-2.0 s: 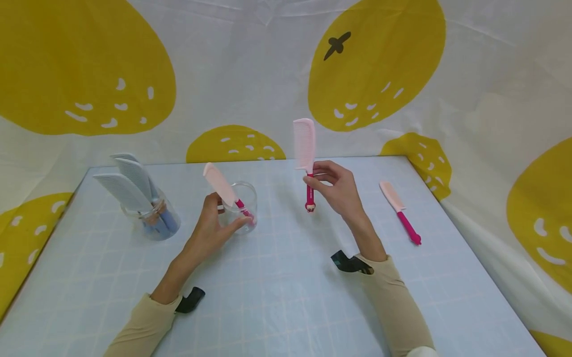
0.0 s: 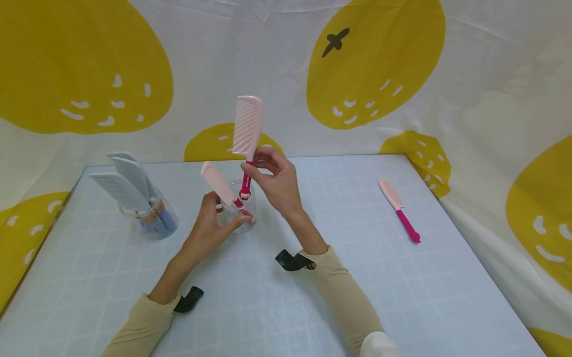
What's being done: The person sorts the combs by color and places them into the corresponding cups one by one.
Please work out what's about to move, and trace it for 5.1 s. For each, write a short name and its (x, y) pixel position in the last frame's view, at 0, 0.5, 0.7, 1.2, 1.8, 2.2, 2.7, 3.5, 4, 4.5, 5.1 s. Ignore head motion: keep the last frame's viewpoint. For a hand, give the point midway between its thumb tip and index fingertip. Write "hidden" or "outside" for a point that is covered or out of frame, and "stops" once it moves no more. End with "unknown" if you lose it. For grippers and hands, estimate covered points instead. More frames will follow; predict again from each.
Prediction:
pink comb with magenta handle: (248, 147) (246, 160) (247, 163) (243, 172) (240, 182) (233, 192) (241, 189) stops
right hand: (244, 159) (243, 170) (244, 168) (241, 178) (240, 188) (235, 197) (244, 187) (271, 188) (293, 187) (316, 187) (349, 188)

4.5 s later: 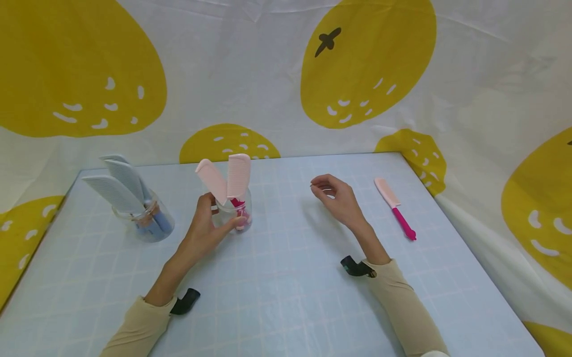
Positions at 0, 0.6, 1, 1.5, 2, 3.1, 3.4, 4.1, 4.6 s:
pink comb with magenta handle: (394, 207) (394, 207) (394, 207) (394, 207) (389, 205) (381, 193) (370, 187) (335, 178) (319, 171)
right hand: (311, 186) (345, 187) (366, 189) (383, 194) (391, 202) (388, 187) (379, 182) (350, 175) (332, 169)

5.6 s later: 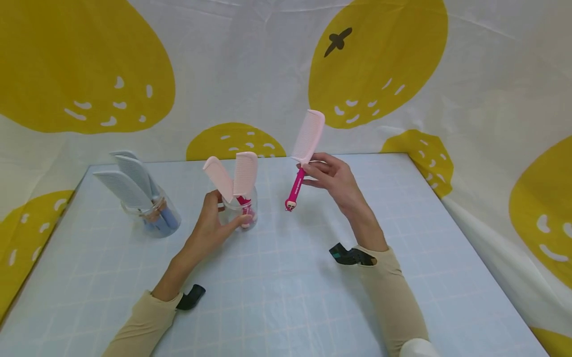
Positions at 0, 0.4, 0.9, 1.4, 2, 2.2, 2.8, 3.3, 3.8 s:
pink comb with magenta handle: (303, 160) (290, 154) (275, 149) (256, 159) (245, 172) (242, 176) (242, 195) stops
right hand: (304, 161) (288, 156) (273, 154) (255, 165) (245, 179) (243, 183) (243, 198) (251, 194) (269, 196)

